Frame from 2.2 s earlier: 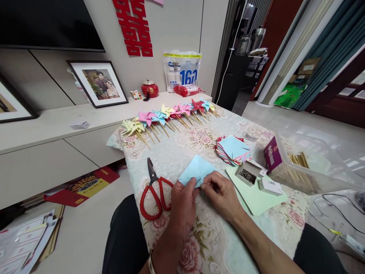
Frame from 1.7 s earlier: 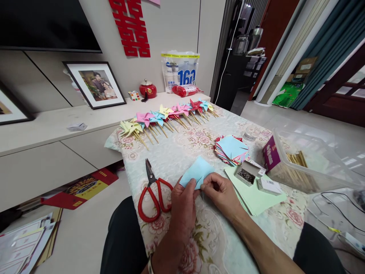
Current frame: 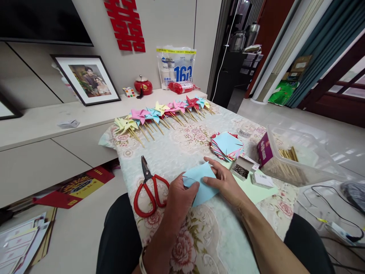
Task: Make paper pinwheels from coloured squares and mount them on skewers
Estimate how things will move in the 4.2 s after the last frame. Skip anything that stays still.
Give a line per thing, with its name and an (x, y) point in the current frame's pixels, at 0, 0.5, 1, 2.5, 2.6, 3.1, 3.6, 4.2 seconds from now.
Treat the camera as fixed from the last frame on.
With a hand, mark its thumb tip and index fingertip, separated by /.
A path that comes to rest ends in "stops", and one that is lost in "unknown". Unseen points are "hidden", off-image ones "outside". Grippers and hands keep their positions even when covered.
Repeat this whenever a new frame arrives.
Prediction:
light blue paper square (pinwheel): (201, 183) (203, 184) (201, 177) (191, 175) stops
right hand: (203, 179)/(203, 158) (204, 182)/(204, 158) (201, 177)/(207, 155) (202, 188)/(194, 188) (202, 188)/(194, 189) (204, 188)/(193, 192) (203, 191)/(191, 193) (198, 185)/(201, 191)

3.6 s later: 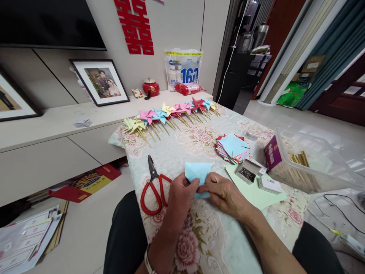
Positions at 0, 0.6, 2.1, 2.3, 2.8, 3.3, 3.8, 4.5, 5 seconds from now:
light blue paper square (pinwheel): (198, 176) (199, 175) (199, 177) (198, 176) (202, 183) (217, 209) (217, 211) (221, 196) (215, 197)
left hand: (200, 180)/(199, 179) (201, 181)/(200, 179) (203, 182)/(201, 183) (202, 182)/(200, 183) (203, 186)/(202, 186) (208, 214)/(207, 212) (209, 215)/(212, 214) (228, 201)/(217, 189) (220, 198)/(212, 190)
right hand: (208, 192)/(196, 194) (203, 186)/(206, 193) (203, 187)/(209, 190) (203, 187)/(210, 190) (219, 173)/(219, 175) (224, 217)/(208, 180) (220, 213)/(207, 180) (224, 198)/(222, 165) (223, 198)/(218, 168)

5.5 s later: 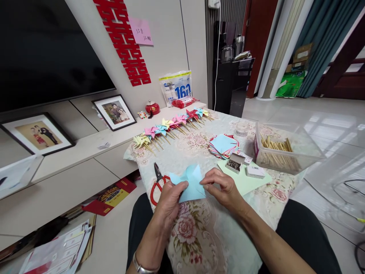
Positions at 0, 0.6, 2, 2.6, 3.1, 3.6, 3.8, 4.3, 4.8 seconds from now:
light blue paper square (pinwheel): (191, 183) (191, 184) (196, 190) (197, 190) (197, 191) (196, 191) (198, 196) (202, 196) (204, 192)
left hand: (192, 182)/(190, 179) (191, 184)/(189, 183) (198, 191)/(197, 191) (200, 192)/(198, 193) (200, 194)/(199, 193) (195, 194)/(194, 194) (195, 199)/(194, 198) (199, 199)/(200, 197) (203, 193)/(202, 191)
right hand: (205, 184)/(200, 185) (203, 188)/(195, 190) (206, 193)/(206, 196) (208, 194)/(207, 198) (208, 194)/(206, 199) (206, 182)/(203, 174) (203, 190)/(199, 168) (207, 197)/(196, 173) (209, 195)/(199, 170)

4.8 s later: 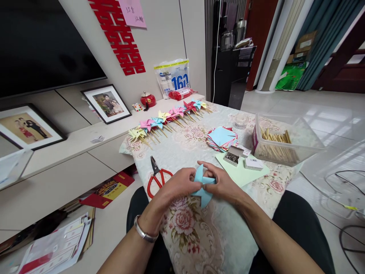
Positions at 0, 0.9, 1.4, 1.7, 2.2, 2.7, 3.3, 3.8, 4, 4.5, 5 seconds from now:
light blue paper square (pinwheel): (202, 185) (200, 179) (199, 182) (201, 180) (197, 179) (188, 178) (186, 177) (187, 178) (188, 178) (191, 181) (192, 182)
left hand: (201, 185)/(200, 184) (203, 179)/(200, 181) (200, 184)/(198, 186) (203, 182)/(202, 181) (199, 180)/(198, 178) (190, 177)/(190, 175) (187, 175)/(185, 174) (189, 178)/(187, 176) (192, 181)/(189, 182) (194, 184)/(192, 183) (196, 184)/(194, 184)
right hand: (206, 187)/(197, 163) (203, 180)/(200, 161) (204, 182)/(199, 160) (205, 182)/(201, 158) (202, 179)/(198, 163) (203, 178)/(199, 178) (202, 181)/(193, 181) (200, 182)/(193, 186) (198, 185)/(194, 188) (197, 187)/(200, 190) (199, 186)/(202, 190)

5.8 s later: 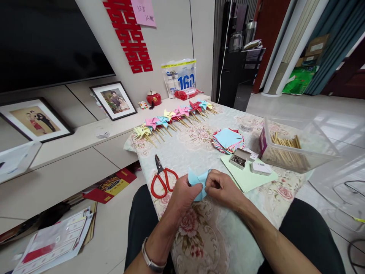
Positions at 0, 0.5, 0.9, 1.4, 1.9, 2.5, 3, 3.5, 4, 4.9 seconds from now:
light blue paper square (pinwheel): (199, 183) (199, 184) (199, 183) (199, 184) (198, 180) (198, 157) (196, 157) (196, 159) stops
left hand: (202, 186)/(200, 185) (203, 187)/(200, 187) (201, 187)/(198, 187) (204, 186)/(200, 187) (201, 183)/(197, 185) (198, 157)/(199, 159) (197, 157)/(198, 161) (197, 159)/(197, 162) stops
right hand: (211, 190)/(212, 192) (210, 190)/(211, 193) (209, 190)/(210, 193) (210, 189)/(211, 192) (206, 186)/(208, 189) (242, 157)/(242, 163) stops

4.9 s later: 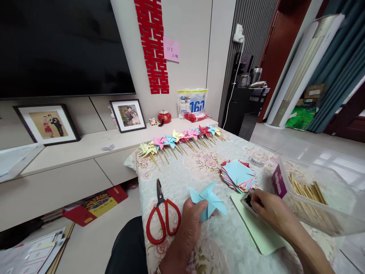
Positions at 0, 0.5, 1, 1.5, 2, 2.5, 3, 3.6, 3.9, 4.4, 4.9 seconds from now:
small metal pin: hidden (240, 195) (219, 207) (214, 206) stops
left hand: (209, 200)/(209, 203) (209, 200)/(209, 203) (207, 200)/(208, 202) (213, 203)/(211, 204) (215, 205)/(211, 208) stops
right hand: (255, 200)/(256, 207) (242, 198)/(244, 206) (220, 207)/(220, 214) (217, 203)/(216, 211) (216, 203)/(216, 209) (217, 203)/(218, 210) (217, 203)/(219, 210) (218, 203)/(219, 210) (219, 203)/(219, 211) (218, 203)/(219, 209) (218, 203)/(218, 206)

